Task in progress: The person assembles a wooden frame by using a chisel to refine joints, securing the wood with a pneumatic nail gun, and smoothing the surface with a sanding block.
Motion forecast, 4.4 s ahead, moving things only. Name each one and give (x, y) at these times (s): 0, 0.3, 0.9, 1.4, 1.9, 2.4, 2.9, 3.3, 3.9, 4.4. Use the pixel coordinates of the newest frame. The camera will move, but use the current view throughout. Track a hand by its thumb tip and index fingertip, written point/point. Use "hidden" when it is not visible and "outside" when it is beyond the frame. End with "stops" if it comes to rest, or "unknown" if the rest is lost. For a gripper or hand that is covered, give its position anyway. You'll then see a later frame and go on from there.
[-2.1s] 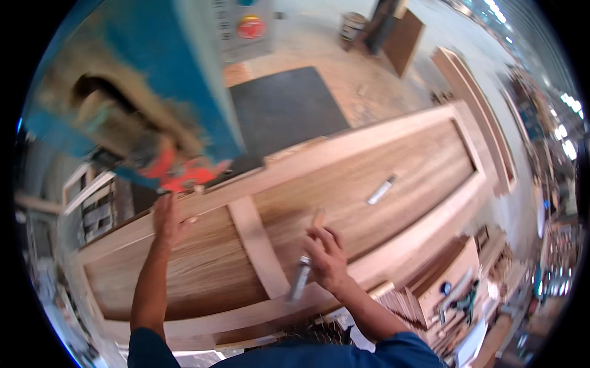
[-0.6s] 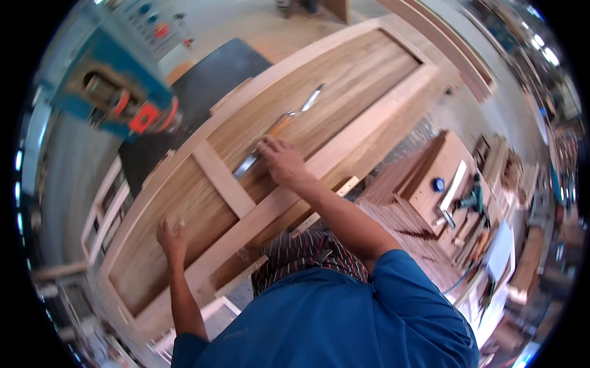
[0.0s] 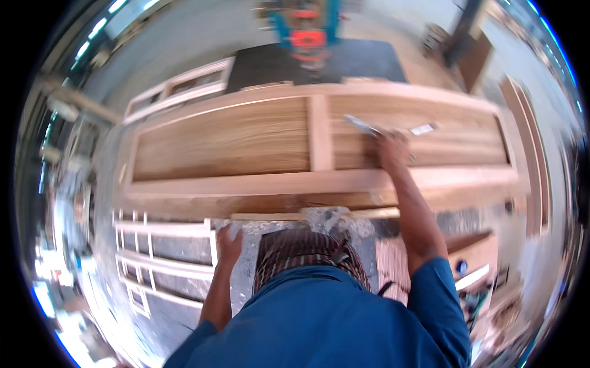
wood-handled chisel: (378, 132) (398, 133) (385, 149) (378, 141) stops
yellow pneumatic nail gun: hidden hidden hidden outside outside outside outside outside (293, 331) (204, 192)
left hand: (240, 232)/(230, 226) (241, 222)/(239, 226) (258, 244)/(248, 247) (264, 252)/(253, 250) (298, 253)/(289, 253) (261, 295)/(257, 294) (264, 329)/(257, 327) (240, 326)/(237, 325) (204, 278)/(206, 281) (181, 281)/(186, 284)
right hand: (381, 141)/(383, 140) (399, 148)/(403, 145) (369, 188)/(371, 181) (398, 303)/(398, 298) outside outside outside outside (294, 341)/(300, 336) (213, 214)/(209, 189)

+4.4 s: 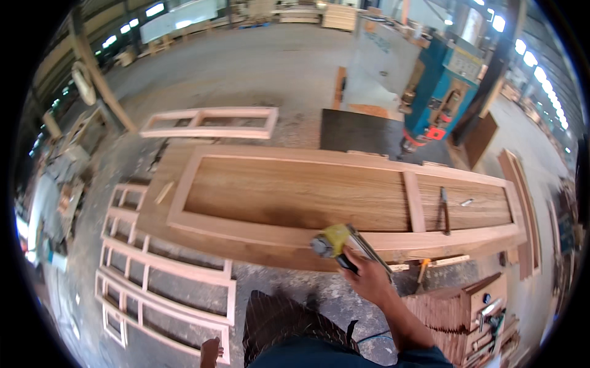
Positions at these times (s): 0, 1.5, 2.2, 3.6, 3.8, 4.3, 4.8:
wood-handled chisel: (445, 210) (444, 206) (382, 196) (425, 193) (441, 207) stops
yellow pneumatic nail gun: (345, 247) (349, 207) stops
left hand: (217, 338)/(220, 341) (367, 177)/(362, 159) (364, 178)/(360, 160) (364, 178)/(361, 160) (363, 178)/(361, 160) (366, 177)/(364, 158) (363, 169)/(358, 152)
right hand: (346, 268)/(346, 244) (436, 217)/(442, 215) (374, 208)/(375, 201) (422, 211)/(425, 205) (436, 223)/(440, 217) (440, 221)/(445, 215) (389, 223)/(391, 211)

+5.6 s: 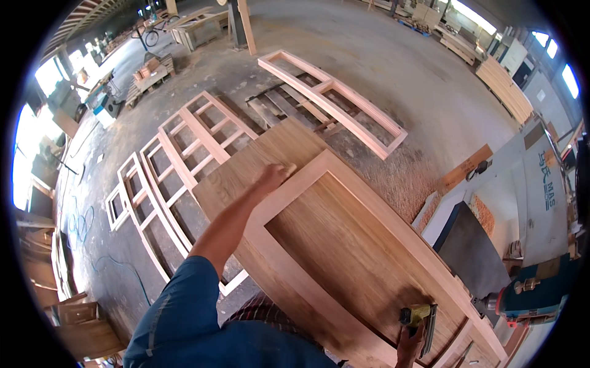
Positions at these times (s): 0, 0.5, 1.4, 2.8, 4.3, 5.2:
yellow pneumatic nail gun: (418, 322) (422, 321) (324, 175) (306, 167) (296, 181) outside
small wooden block: (288, 170) (283, 172) (271, 162) (272, 164) (269, 167) hidden
green air hose: hidden hidden (313, 256) (302, 241) (290, 263) hidden
left hand: (287, 173)/(284, 174) (284, 184)/(286, 186) (301, 196)/(293, 192) (302, 209)/(294, 185) (300, 213)/(287, 194) (345, 266)/(352, 245)
right hand: (406, 330)/(421, 321) (413, 329)/(427, 323) (334, 185)/(336, 184) (315, 174)/(321, 179) (309, 195)/(315, 196) outside

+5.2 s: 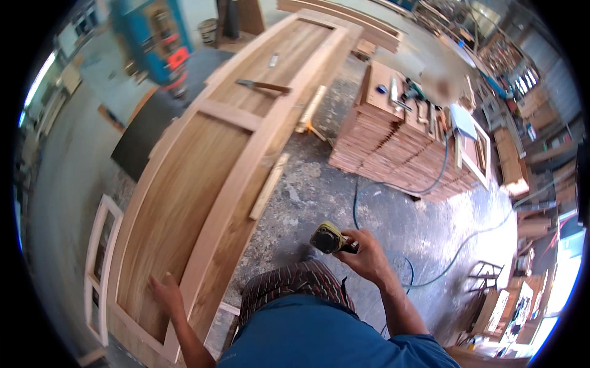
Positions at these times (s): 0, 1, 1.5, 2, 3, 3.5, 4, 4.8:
wood-handled chisel: (263, 86) (273, 68) (272, 88) (371, 48) (496, 236) (495, 264) (510, 246) (523, 228)
yellow pneumatic nail gun: (333, 240) (427, 113) (425, 114) (422, 106) (426, 112) stops
green air hose: (456, 258) (473, 148) (467, 154) (459, 145) (375, 166) (375, 166) (375, 166) (513, 195)
left hand: (167, 276)/(150, 274) (269, 90)/(259, 92) (249, 94)/(244, 98) (345, 78)/(343, 77) (452, 204)/(448, 205) (477, 217)/(473, 213) (497, 211)/(493, 212) (508, 198)/(504, 191)
right hand: (338, 252)/(342, 233) (432, 123)/(432, 106) (419, 123)/(419, 109) (414, 119)/(419, 109) (460, 247)/(458, 250) (472, 275)/(470, 276) (458, 292)/(454, 295) (512, 238)/(511, 239)

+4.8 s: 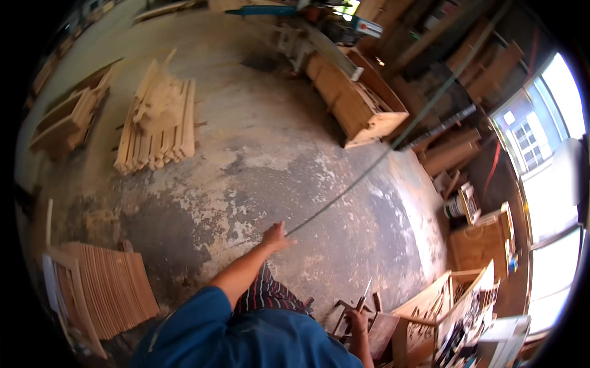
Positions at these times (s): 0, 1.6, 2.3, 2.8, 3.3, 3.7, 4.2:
wood-handled chisel: (362, 302) (238, 138) (98, 156) (67, 169) (47, 178) (27, 196) hidden
green air hose: (327, 204) (183, 367) (183, 367) hidden hidden hidden hidden
left hand: (291, 241)/(279, 224) outside (147, 320)/(156, 321) (61, 279)/(63, 283) (55, 257)/(56, 257) unknown
right hand: (351, 308)/(349, 309) (243, 146)/(244, 144) (101, 154)/(106, 153) (95, 151)/(97, 150) (49, 175)/(51, 174) (28, 191)/(29, 191) unknown

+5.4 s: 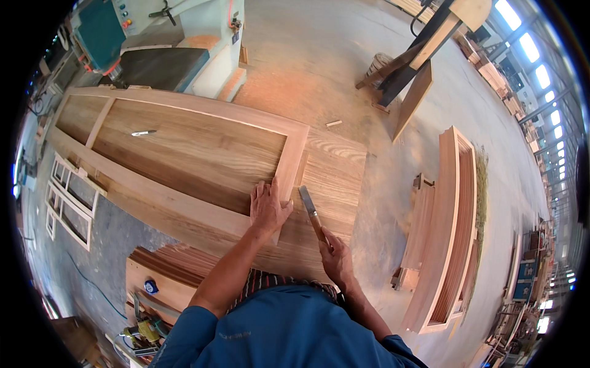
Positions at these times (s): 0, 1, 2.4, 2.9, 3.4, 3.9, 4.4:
left hand: (289, 203)/(275, 176) (289, 204)/(274, 178) (301, 180)/(280, 171) (300, 181)/(279, 172) (301, 180)/(280, 171) (302, 180)/(281, 171) (299, 178)/(277, 164)

